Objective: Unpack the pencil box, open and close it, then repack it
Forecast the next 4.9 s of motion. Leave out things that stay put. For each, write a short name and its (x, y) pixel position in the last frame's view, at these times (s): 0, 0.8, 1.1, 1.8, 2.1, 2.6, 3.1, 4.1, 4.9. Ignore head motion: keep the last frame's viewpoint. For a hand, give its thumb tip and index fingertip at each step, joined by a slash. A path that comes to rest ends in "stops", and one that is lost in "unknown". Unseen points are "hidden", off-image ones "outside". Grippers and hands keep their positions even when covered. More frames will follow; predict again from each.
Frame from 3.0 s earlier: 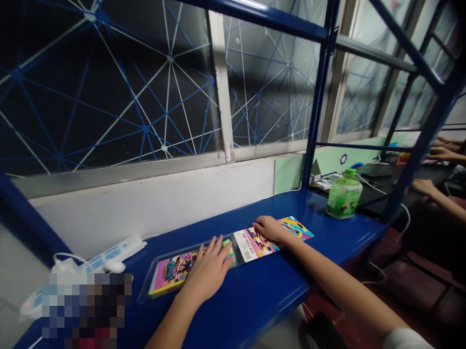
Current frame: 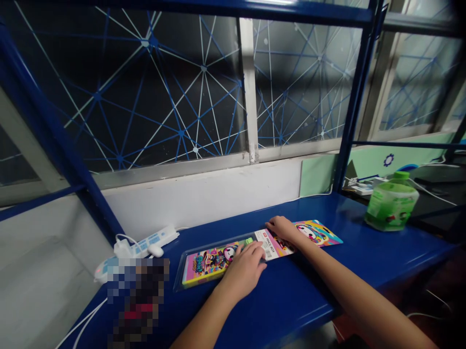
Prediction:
colorful printed backing card: (299, 238) (284, 237) (284, 239) (250, 253) (224, 262) (232, 259) (251, 274) (243, 268) (255, 300)
clear plastic blister tray: (222, 260) (215, 259) (216, 261) (179, 276) hidden hidden hidden (236, 247) (247, 282)
green cartoon pencil box: (218, 262) (216, 260) (217, 262) (185, 275) hidden hidden hidden hidden (245, 280)
left hand: (265, 265)/(268, 259) (230, 276)/(226, 254) (204, 297)/(199, 277) (179, 295)/(161, 281) (161, 297)/(145, 290) (169, 296)/(161, 284) (189, 293)/(171, 278) (192, 293)/(191, 285) (205, 303)/(197, 280)
right hand: (267, 230)/(267, 225) (257, 241)/(257, 232) (255, 293)/(253, 260) (206, 313)/(203, 283) (169, 332)/(166, 298) (264, 248)/(267, 240) (292, 255)/(295, 265) (285, 264)/(288, 269) (291, 281)/(278, 261)

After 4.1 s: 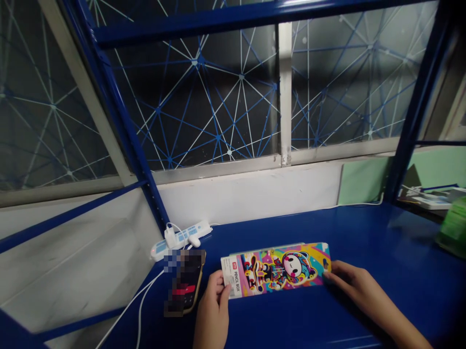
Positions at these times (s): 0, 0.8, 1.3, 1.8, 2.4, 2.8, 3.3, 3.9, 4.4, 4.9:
colorful printed backing card: (277, 269) (291, 305) (281, 305) (278, 297) (286, 299) (292, 288) (287, 274) (281, 270) (287, 270) (343, 264)
clear plastic blister tray: (269, 248) (281, 285) (277, 284) (275, 275) (284, 282) (290, 280) (279, 253) hidden hidden (267, 272)
green cartoon pencil box: hidden (279, 283) (276, 281) (275, 276) (282, 279) (284, 279) (277, 254) hidden hidden (267, 273)
left hand: (229, 283)/(227, 276) (241, 296)/(232, 272) (239, 302)/(238, 269) (237, 295)/(235, 269) (247, 304)/(231, 268) (240, 294)/(239, 296) (236, 288)/(239, 287) (228, 285)/(228, 268) (235, 284)/(235, 282) (231, 285)/(233, 287)
right hand: (325, 274)/(328, 281) (331, 295)/(314, 270) (310, 296)/(309, 272) (317, 295)/(313, 268) (330, 293)/(324, 275) (327, 281)/(334, 263) (321, 277)/(335, 258) (316, 284)/(312, 262) (258, 311)/(242, 287) (325, 289)/(308, 275)

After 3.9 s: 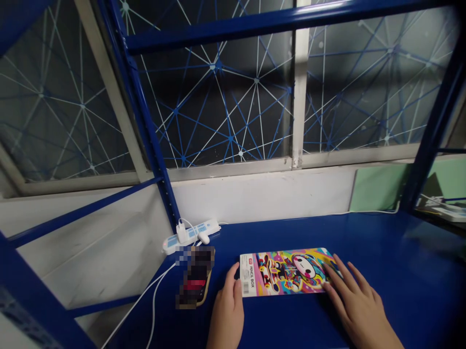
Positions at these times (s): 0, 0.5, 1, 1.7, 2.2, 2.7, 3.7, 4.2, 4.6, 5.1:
colorful printed backing card: (290, 271) (296, 273) (355, 271) (335, 260) (384, 258) (358, 271) (297, 299) stops
clear plastic blister tray: hidden hidden (276, 272) (266, 261) (279, 260) (280, 253) (276, 254) (275, 263) (275, 253) (275, 253)
green cartoon pencil box: hidden hidden (277, 273) (264, 264) (273, 263) (275, 254) (273, 255) (271, 253) (274, 245) (299, 307)
left hand: (239, 282)/(238, 266) (245, 281)/(244, 280) (241, 281)/(243, 284) (269, 285)/(268, 264) (272, 279)/(272, 266) (267, 261)/(270, 257) (269, 261)/(266, 247) (266, 259)/(256, 239) (259, 254)/(256, 242) (260, 331)/(277, 309)
right hand: (327, 288)/(323, 266) (267, 310)/(252, 285) (336, 295)/(318, 279) (323, 274)/(304, 270) (372, 269)/(361, 263) unknown

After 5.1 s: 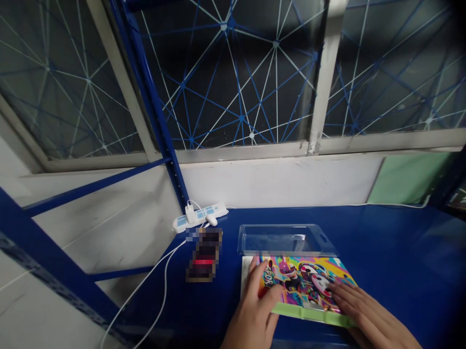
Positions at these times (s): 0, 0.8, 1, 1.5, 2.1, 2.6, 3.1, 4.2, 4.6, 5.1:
green cartoon pencil box: (306, 291) (305, 283) (307, 283) (314, 299) (317, 296) (306, 285) (303, 282) stops
left hand: (265, 308)/(283, 291) (263, 306)/(261, 254) (263, 307)/(259, 251) (262, 314)/(258, 254) (262, 319)/(254, 253) (253, 277)/(250, 262) (263, 287)/(262, 276) (268, 307)/(258, 266) (266, 306)/(248, 248) (267, 307)/(251, 253)
right hand: (348, 322)/(332, 303) (350, 312)/(336, 285) (350, 312)/(335, 284) (350, 283)/(342, 280) (357, 275)/(349, 262) (372, 313)/(340, 276) (343, 281)/(336, 268) (298, 273)/(297, 265) (285, 269)/(287, 264) (294, 268)/(289, 264)

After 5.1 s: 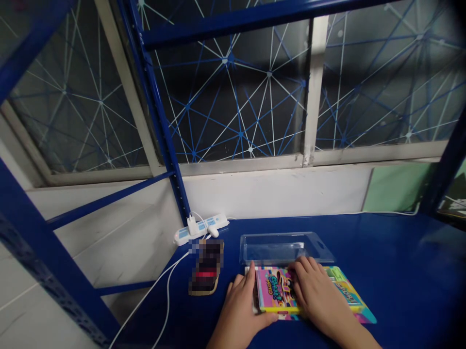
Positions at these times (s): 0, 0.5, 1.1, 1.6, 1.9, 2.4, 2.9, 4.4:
left hand: (272, 320)/(254, 264) (274, 320)/(257, 267) (271, 320)/(258, 268) (272, 322)/(265, 273) (263, 315)/(261, 270) (269, 324)/(270, 277) (268, 324)/(265, 273) (262, 309)/(252, 264)
right hand: (296, 278)/(291, 275) (298, 279)/(291, 274) (293, 275)/(290, 277) (296, 272)/(291, 270) (330, 316)/(322, 319) (352, 334)/(334, 282) (356, 334)/(337, 282) (343, 302)/(339, 272)

